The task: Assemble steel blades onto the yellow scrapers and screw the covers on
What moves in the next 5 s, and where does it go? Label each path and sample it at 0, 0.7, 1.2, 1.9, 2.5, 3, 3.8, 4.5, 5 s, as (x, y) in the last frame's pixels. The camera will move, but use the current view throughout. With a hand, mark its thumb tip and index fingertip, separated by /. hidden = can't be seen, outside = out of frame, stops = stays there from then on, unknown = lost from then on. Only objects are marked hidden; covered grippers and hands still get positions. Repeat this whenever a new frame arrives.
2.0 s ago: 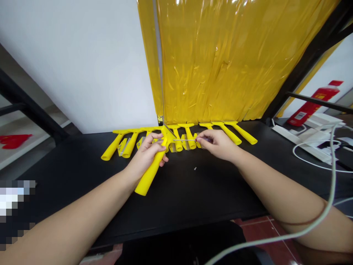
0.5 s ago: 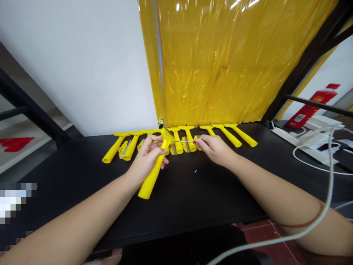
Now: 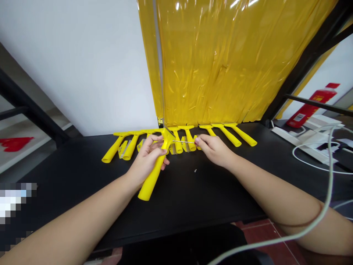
yellow scraper with blade and cover: (157, 166) (158, 167) (160, 164) (160, 163) (158, 165) (154, 162) (157, 164) (165, 177) (166, 177)
small screwdriver: (193, 143) (193, 141) (195, 140) (194, 142) (194, 152) (196, 165) (192, 162) (197, 149) (195, 149)
left hand: (167, 150)/(161, 140) (169, 153)/(161, 144) (172, 162)/(171, 149) (171, 160)/(169, 148) (169, 152)/(163, 142) (163, 148)/(161, 136) (167, 153)/(167, 144) (180, 166)/(182, 154) (180, 166)/(181, 156)
right hand: (194, 141)/(198, 147) (194, 140)/(198, 149) (195, 141)/(199, 147) (193, 142)/(196, 150) (192, 152)/(195, 158) (198, 171)/(198, 174) (197, 169)/(194, 172) (187, 155)/(187, 157) (185, 156)/(190, 152)

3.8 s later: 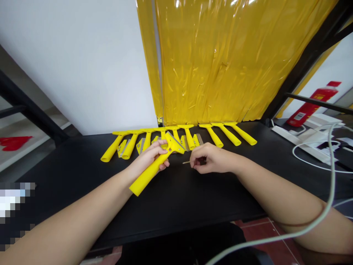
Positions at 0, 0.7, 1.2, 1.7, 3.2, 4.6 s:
yellow scraper with blade and cover: (156, 163) (165, 176) (165, 176) (157, 163) stops
small screwdriver: (192, 161) (197, 148) (195, 148) (193, 143) (191, 142) (190, 141)
left hand: (167, 152)/(166, 143) (180, 165)/(181, 153) (180, 165)/(180, 155) (168, 149)/(165, 139) (169, 152)/(166, 141) (168, 151)/(164, 137)
right hand: (197, 168)/(193, 171) (187, 154)/(187, 156) (184, 155)/(189, 151) (192, 148)/(193, 145) (193, 142)/(192, 140) (192, 140)/(196, 147)

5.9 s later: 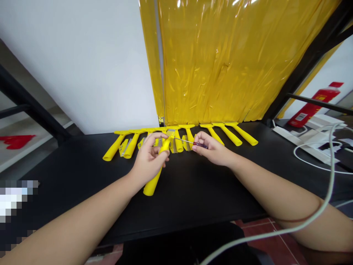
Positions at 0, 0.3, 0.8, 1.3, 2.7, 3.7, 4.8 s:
yellow scraper with blade and cover: (159, 162) (160, 163) (159, 162) (159, 162) (170, 153) (201, 135) (203, 133)
small screwdriver: (192, 143) (193, 142) (192, 141) (192, 141) (185, 168) stops
left hand: (170, 153)/(166, 139) (169, 153)/(165, 139) (169, 151)/(164, 138) (168, 150)/(163, 138) (171, 142)/(160, 136) (178, 151)/(171, 151) (177, 153)/(172, 155)
right hand: (191, 148)/(196, 144) (193, 143)/(195, 146) (192, 145)/(196, 145) (192, 142)/(196, 150) (181, 166)/(180, 158) (199, 139)/(205, 140) (203, 138)/(205, 139)

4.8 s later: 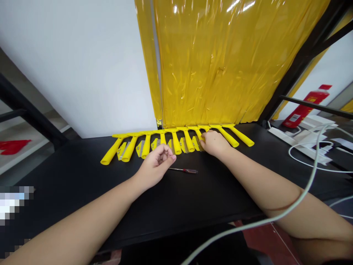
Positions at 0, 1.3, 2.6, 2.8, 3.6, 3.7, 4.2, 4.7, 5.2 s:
yellow scraper handle: (188, 139) (191, 133) (160, 146) (161, 148) stops
yellow cover plate: (195, 144) (195, 144) (195, 143) (195, 144) (189, 172) (187, 175) stops
steel blade: (200, 145) hidden hidden hidden (187, 162) (183, 167) (186, 170) (190, 169) (190, 169)
left hand: (176, 155)/(171, 158) (177, 157)/(172, 159) (165, 145)/(163, 147) (166, 146)/(163, 148) (166, 146)/(164, 148) stops
right hand: (201, 140)/(203, 141) (197, 133)/(192, 130) (192, 146)/(189, 143) (198, 146)/(195, 147) (198, 185)/(195, 180) (197, 186)/(195, 184) (201, 175)/(191, 176) (189, 156)/(185, 149) (187, 157)/(183, 152)

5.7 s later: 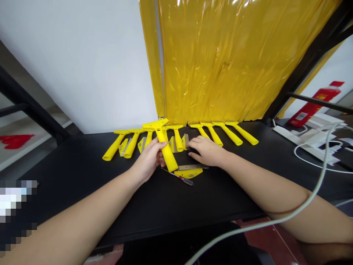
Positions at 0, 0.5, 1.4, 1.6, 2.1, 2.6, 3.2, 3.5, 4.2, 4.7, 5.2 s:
yellow scraper handle: (165, 145) (165, 146) (163, 146) (164, 146) (161, 143) (161, 139) (166, 148) (166, 152) stops
yellow cover plate: (189, 173) (189, 173) (187, 173) (188, 171) (209, 157) (211, 168) stops
steel blade: (192, 166) (188, 165) (188, 162) (188, 162) (188, 162) (188, 162) (189, 161) (187, 161) (195, 142) stops
left hand: (168, 143)/(166, 145) (168, 143)/(167, 144) (166, 143)/(164, 147) (166, 143)/(164, 146) (160, 146)/(167, 142) (166, 142)/(166, 143) (172, 150)/(170, 146) (174, 153)/(171, 152) (172, 151)/(178, 141) (174, 156)/(184, 148) (175, 156)/(184, 149)
right hand: (190, 154)/(187, 150) (197, 164)/(192, 167) (203, 175)/(194, 173) (203, 172)/(194, 170) (202, 151)/(197, 144) (204, 168)/(201, 165) (197, 162)/(192, 158) (193, 160)/(190, 162) (193, 148)/(196, 144) stops

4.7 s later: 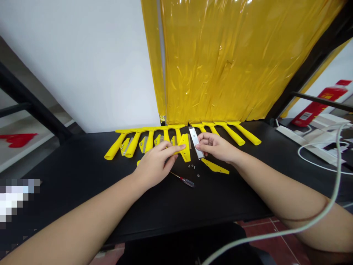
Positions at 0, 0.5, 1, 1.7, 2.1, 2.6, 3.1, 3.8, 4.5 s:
yellow cover plate: (215, 167) (215, 167) (215, 167) (215, 167) (215, 167) (213, 167) (209, 164) (205, 144) (201, 147)
steel blade: (196, 143) (197, 143) (195, 146) (195, 158) (195, 158) (189, 151) stops
left hand: (176, 156)/(186, 147) (176, 156)/(186, 149) (175, 155)/(184, 148) (176, 162)/(191, 156) (171, 164)/(194, 158) (170, 160)/(188, 153) (172, 159)/(187, 151) (174, 160)/(184, 149) (174, 160)/(183, 150)
right hand: (194, 148)/(198, 146) (195, 149)/(198, 145) (201, 145)/(199, 138) (191, 150)/(197, 146) (189, 150)/(194, 151) (216, 175)/(210, 163) (215, 168)/(211, 167) (208, 150)/(209, 149) (202, 150)/(202, 141)

